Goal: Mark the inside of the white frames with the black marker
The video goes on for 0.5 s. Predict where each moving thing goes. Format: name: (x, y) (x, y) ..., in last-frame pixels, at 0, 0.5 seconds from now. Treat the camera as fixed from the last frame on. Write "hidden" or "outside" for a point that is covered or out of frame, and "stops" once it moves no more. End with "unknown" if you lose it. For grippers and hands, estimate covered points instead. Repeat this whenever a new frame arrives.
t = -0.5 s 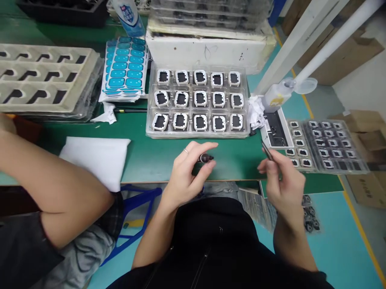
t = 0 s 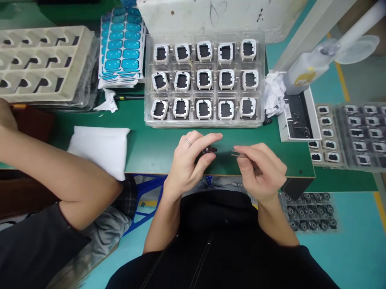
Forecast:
metal tweezers: (239, 155) (231, 156)

